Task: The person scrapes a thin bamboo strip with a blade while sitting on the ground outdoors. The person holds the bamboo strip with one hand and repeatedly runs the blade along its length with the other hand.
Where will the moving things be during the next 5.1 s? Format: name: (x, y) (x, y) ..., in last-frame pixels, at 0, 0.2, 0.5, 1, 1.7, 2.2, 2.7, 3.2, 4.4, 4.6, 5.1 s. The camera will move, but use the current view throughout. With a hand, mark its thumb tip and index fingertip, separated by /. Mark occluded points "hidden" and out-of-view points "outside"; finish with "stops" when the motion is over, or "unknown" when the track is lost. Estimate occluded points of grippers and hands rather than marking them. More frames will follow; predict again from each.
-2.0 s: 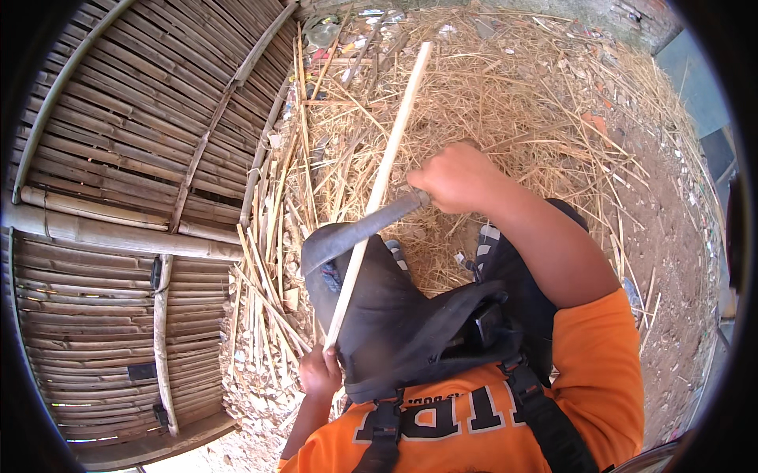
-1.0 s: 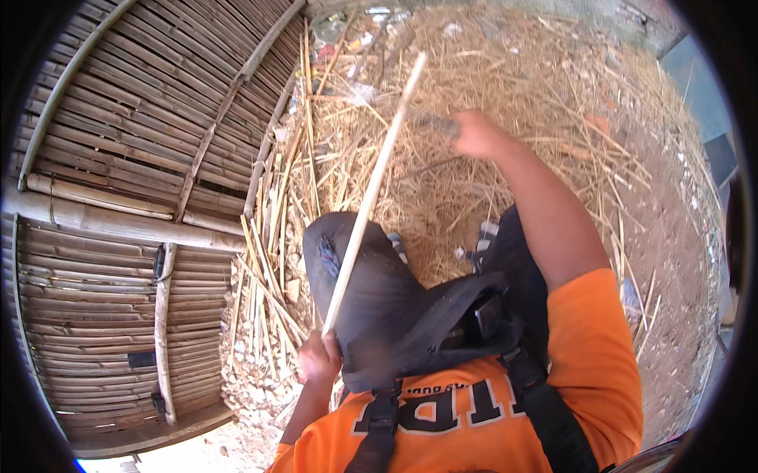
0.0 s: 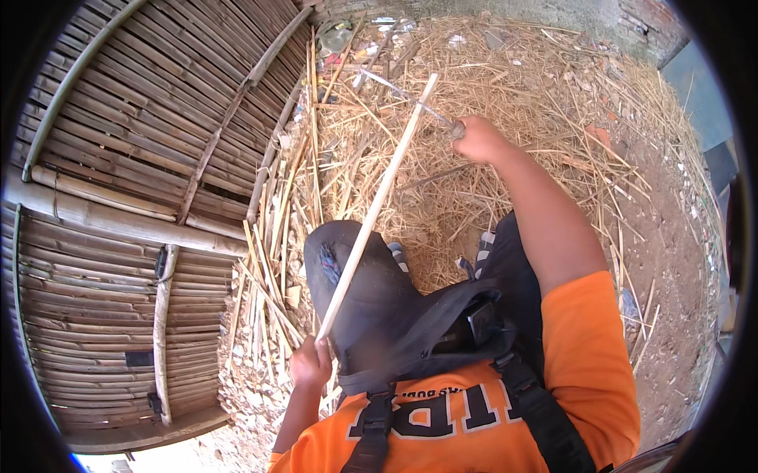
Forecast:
thin pale bamboo strip: (378, 203) (364, 201) (367, 200) (369, 205) (395, 196) (362, 195) (370, 194) (373, 197) (382, 196) (378, 190) (378, 189)
curved metal machete: (424, 108) (363, 212) (415, 107) (425, 78) (443, 65) (391, 154) (386, 136) (368, 185) (417, 103) (364, 204) (366, 199)
right hand: (453, 144)/(452, 140) (419, 208)/(412, 203) (450, 149)/(451, 144) (424, 140)/(423, 136) (440, 118)/(443, 108) (442, 176)/(444, 167) (429, 169)/(432, 161) (424, 194)/(422, 181) (451, 148)/(448, 141) (426, 198)/(421, 191) (429, 193)/(422, 188)

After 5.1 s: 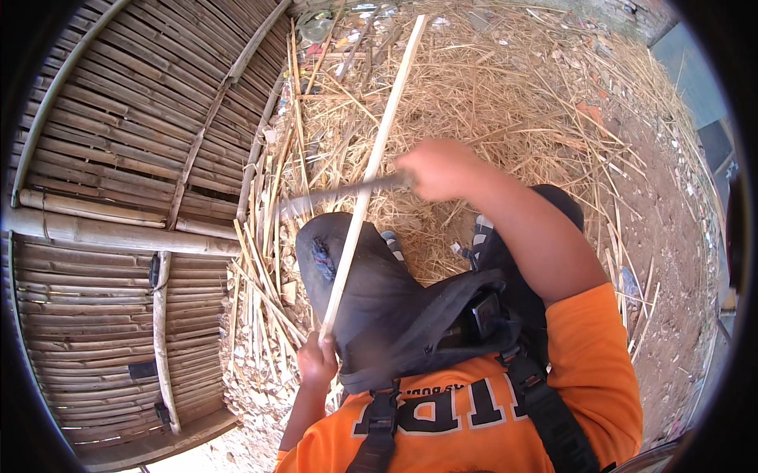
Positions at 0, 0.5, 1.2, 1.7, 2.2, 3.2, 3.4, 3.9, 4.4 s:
thin pale bamboo strip: (371, 175) (365, 176) (373, 183) (367, 175) (363, 172) (361, 174) (351, 168) (350, 169) (356, 173)
curved metal machete: (358, 187) (354, 206) (407, 83) (413, 73) (426, 60) (406, 84) (351, 198) (352, 200) (353, 192)
right hand: (424, 178)/(417, 173) (418, 188)/(413, 182) (446, 130)/(444, 124) (447, 125)/(444, 116) (458, 113)/(456, 109) (452, 123)/(449, 120) (414, 176)/(409, 174) (422, 177)/(407, 176) (420, 173)/(413, 170)

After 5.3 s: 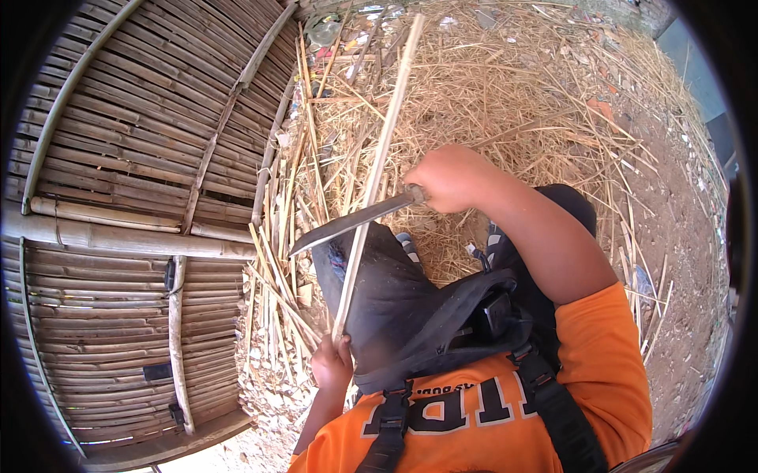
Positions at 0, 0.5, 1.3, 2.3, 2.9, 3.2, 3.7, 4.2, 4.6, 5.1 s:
thin pale bamboo strip: (375, 176) (362, 171) (345, 174) (336, 170) (350, 176) (345, 175) (360, 181) (369, 185) (375, 181) (374, 175)
curved metal machete: (366, 214) (373, 210) (383, 153) (367, 168) (364, 217) (368, 167) (372, 151) (404, 93) (379, 202) (365, 257)
left hand: (347, 337)/(336, 345) (346, 334)/(338, 341) (346, 331)/(337, 335) (341, 332)/(333, 332) (333, 335)/(342, 340) (330, 333)/(336, 336) (337, 342)/(343, 353) stops
right hand: (430, 191)/(426, 184) (436, 196)/(432, 189) (450, 169)/(444, 168) (442, 178)/(433, 173) (424, 198)/(421, 194) (428, 184)/(427, 176) (437, 168)/(432, 161) (449, 137)/(444, 135) (434, 194)/(423, 188) (423, 216)/(420, 215)

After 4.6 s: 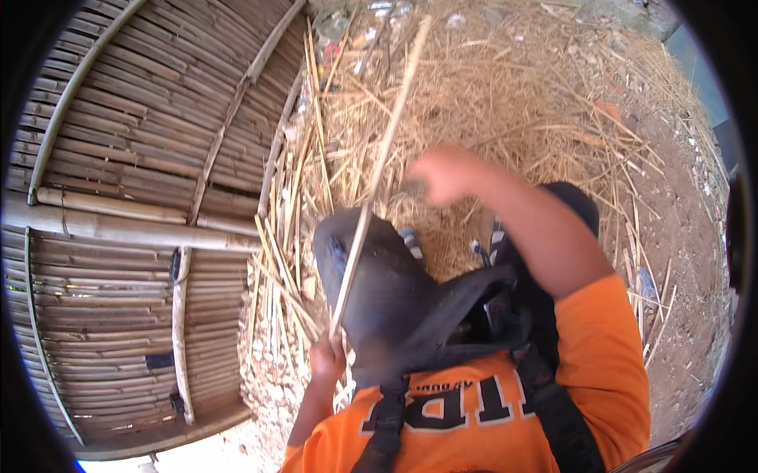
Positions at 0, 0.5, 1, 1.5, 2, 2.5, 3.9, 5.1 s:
curved metal machete: (379, 197) (365, 251) (363, 192) (387, 109) (405, 79) (382, 131) (367, 189) (380, 189)
right hand: (433, 190)/(423, 184) (422, 211)/(419, 211) (428, 189)/(419, 187) (440, 147)/(435, 144) (447, 128)/(445, 124) (441, 154)/(441, 153) (433, 183)/(429, 179) (432, 190)/(431, 180)

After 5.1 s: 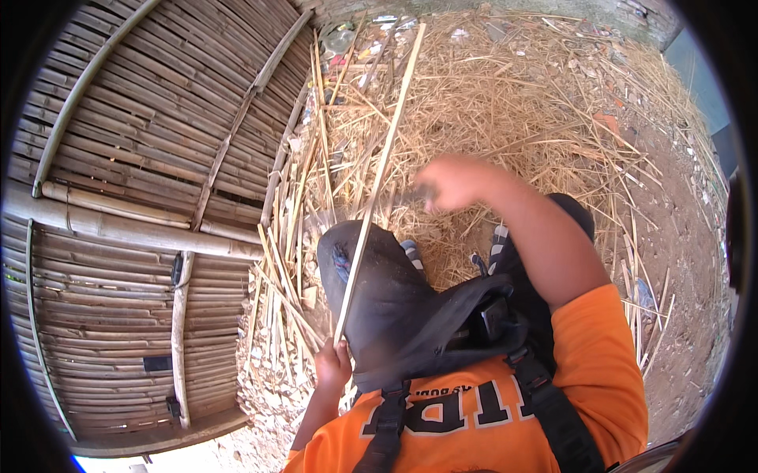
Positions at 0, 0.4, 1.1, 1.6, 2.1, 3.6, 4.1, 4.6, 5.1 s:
thin pale bamboo strip: (378, 182) (372, 179) (373, 182) (372, 181) (370, 180) (360, 182) stops
curved metal machete: (381, 202) (366, 232) (375, 216) (369, 240) (369, 216) (394, 122) (381, 180) (366, 215) (367, 210)
right hand: (431, 203)/(431, 194) (424, 219)/(418, 211) (428, 209)/(424, 202) (427, 219)/(424, 212) (431, 210)/(424, 203) (444, 161)/(440, 158) (439, 186)/(433, 182) (434, 191)/(424, 187) (428, 197)/(419, 193)

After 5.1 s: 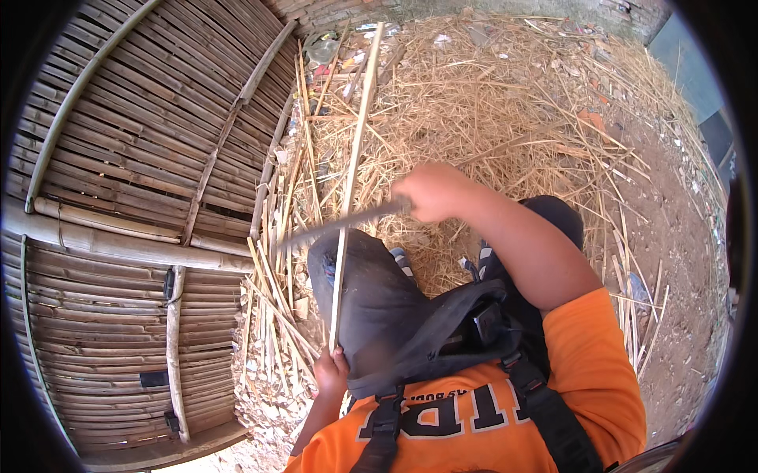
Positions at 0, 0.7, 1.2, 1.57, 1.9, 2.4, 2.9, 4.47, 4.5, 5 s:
thin pale bamboo strip: (349, 187) (357, 186) (368, 188) (366, 190) (364, 191) (350, 204) (355, 209) (362, 219) stops
curved metal machete: (356, 218) (384, 151) (364, 204) (355, 222) (393, 106) (368, 154) (367, 152) (369, 188) (366, 212) (358, 209)
left hand: (337, 348)/(338, 351) (336, 346)/(335, 352) (333, 350)/(330, 356) (332, 353)/(329, 355) (329, 349)/(327, 354) (323, 360)/(328, 367) (323, 363)/(327, 366) (315, 368)/(315, 375) (315, 368)/(316, 375) (324, 370)/(322, 376)
right hand: (417, 203)/(408, 199) (426, 167)/(422, 163) (428, 190)/(415, 187) (420, 200)/(409, 196) (440, 151)/(435, 142) (431, 178)/(427, 173) (427, 177)/(424, 175) (435, 186)/(425, 179) (433, 193)/(422, 186) (415, 201)/(413, 195)

